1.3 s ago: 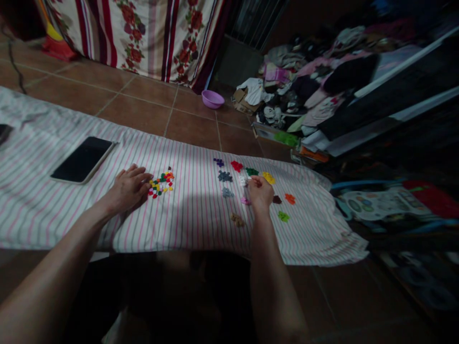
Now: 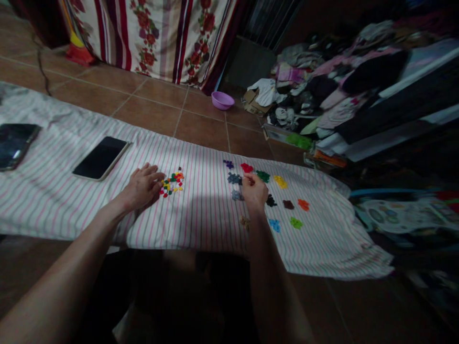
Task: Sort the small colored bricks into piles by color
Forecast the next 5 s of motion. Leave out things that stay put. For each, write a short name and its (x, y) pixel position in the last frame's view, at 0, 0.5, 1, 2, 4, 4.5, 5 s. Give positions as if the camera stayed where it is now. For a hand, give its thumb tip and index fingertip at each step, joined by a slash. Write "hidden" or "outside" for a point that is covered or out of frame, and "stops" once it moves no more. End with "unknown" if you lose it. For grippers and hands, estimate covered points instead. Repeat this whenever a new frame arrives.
small white brick: hidden hidden hidden (183, 176) (256, 190) (257, 189) (259, 186)
right hand: (246, 180)/(243, 176) (197, 177)/(190, 177) (183, 181)/(177, 179) (189, 183)/(183, 179) (258, 193)/(255, 191) (263, 193)/(257, 190) (266, 190)/(260, 185)

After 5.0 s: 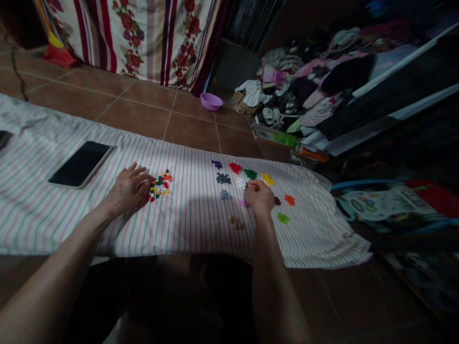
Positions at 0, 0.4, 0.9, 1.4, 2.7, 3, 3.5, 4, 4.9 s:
small dark brown brick: (167, 171) (167, 171) hidden hidden (235, 174) (273, 189) (280, 203) hidden hidden
left hand: (147, 182)/(153, 180) (156, 180)/(161, 177) (157, 185)/(160, 181) (152, 185)/(155, 180) (156, 195)/(153, 178) (155, 194)/(155, 180) (155, 193)/(156, 181) (155, 193)/(154, 182) (146, 191)/(148, 186)
right hand: (253, 187)/(248, 183) (213, 177)/(208, 174) (174, 180)/(164, 170) (170, 179)/(162, 170) (238, 177)/(235, 174) (275, 193)/(272, 188) (286, 208)/(284, 202) (286, 205)/(284, 200) (178, 189)/(171, 188)

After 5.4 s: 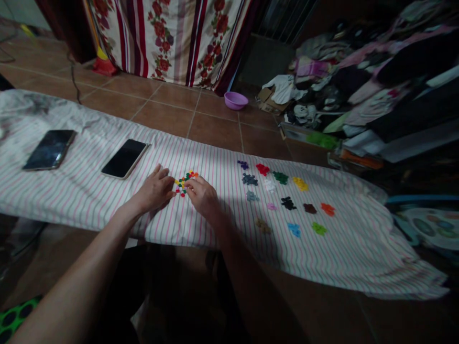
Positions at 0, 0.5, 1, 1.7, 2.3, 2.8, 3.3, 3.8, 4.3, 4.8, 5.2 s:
bunch of small green bricks: hidden (188, 177) (189, 177) (189, 175) (205, 175) (218, 179) (255, 180) (290, 178) (287, 176) hidden hidden
left hand: (174, 192)/(175, 184) (178, 185)/(182, 182) (175, 184)/(184, 180) (175, 185)/(187, 176) (188, 192)/(182, 176) (189, 190)/(184, 172) (194, 189)/(191, 172) (192, 189)/(190, 172) (193, 189)/(189, 173) (192, 190)/(188, 173) (189, 191)/(183, 175)
right hand: (187, 188)/(183, 188) (193, 181)/(187, 179) (193, 180)/(189, 177) (191, 177)/(190, 176) (206, 175)/(204, 175) (217, 181)/(215, 181) (256, 185)/(253, 181) (292, 179)/(288, 176) (292, 175)/(287, 172) (286, 170)/(283, 168) (244, 171)/(239, 169)

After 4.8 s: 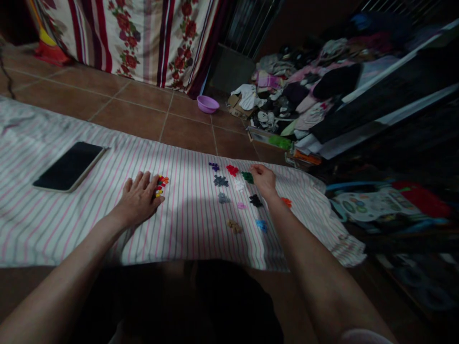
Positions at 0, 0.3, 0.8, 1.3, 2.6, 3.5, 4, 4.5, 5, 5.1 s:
small green brick: hidden hidden hidden (159, 180) (174, 179) (214, 173) (254, 179) (252, 184) stops
left hand: (161, 196)/(156, 178) (157, 198)/(151, 181) (154, 200)/(153, 184) (152, 200)/(153, 184) (159, 212)/(173, 206) unknown
right hand: (252, 169)/(250, 168) (214, 172)/(210, 171) (167, 182)/(164, 184) (162, 182)/(159, 184) (171, 179)/(174, 178) (215, 173)/(217, 172) (256, 179)/(256, 179) (255, 185)/(254, 186) stops

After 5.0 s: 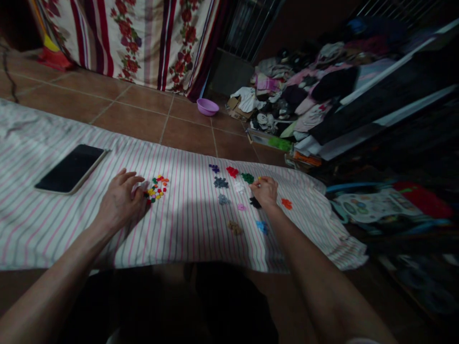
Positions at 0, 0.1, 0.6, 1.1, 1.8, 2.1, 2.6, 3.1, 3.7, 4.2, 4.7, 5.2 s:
small green brick: hidden hidden hidden hidden hidden (153, 185) (156, 183) (154, 183) (176, 181) (187, 189) (215, 182) (257, 182)
left hand: (141, 186)/(145, 181) (140, 186)/(145, 182) (143, 193)/(143, 188) (141, 199)/(146, 187) (142, 199)/(149, 186) (142, 199)/(149, 186) (141, 199)/(149, 187) (139, 198)/(146, 186) (138, 198)/(145, 187) (141, 198)/(146, 187) stops
right hand: (253, 186)/(253, 187) (254, 186)/(253, 187) (242, 177)/(238, 176) (168, 183)/(160, 184) (156, 187)/(149, 188) (157, 187)/(152, 188) (159, 183)/(153, 183) (159, 185)/(151, 187) (176, 184)/(174, 181) (187, 192)/(185, 190) (219, 188)/(215, 186) (262, 187)/(259, 183)

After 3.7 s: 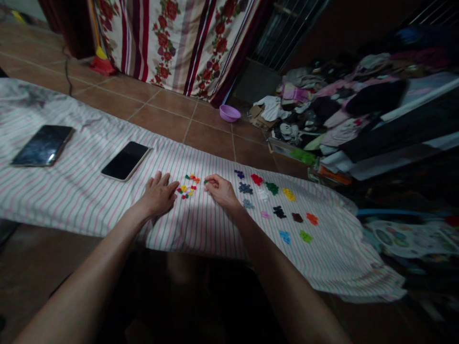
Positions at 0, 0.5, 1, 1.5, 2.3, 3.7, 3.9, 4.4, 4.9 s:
small green brick: (206, 183) (215, 190) (242, 188) (282, 193) (277, 194) hidden hidden hidden hidden
right hand: (206, 185)/(204, 182) (216, 194)/(213, 191) (245, 194)/(241, 191) (288, 198)/(284, 194) (281, 200)/(277, 197) (206, 193)/(200, 191) (199, 194)/(194, 190) (193, 193)/(189, 189) (193, 192)/(189, 191)

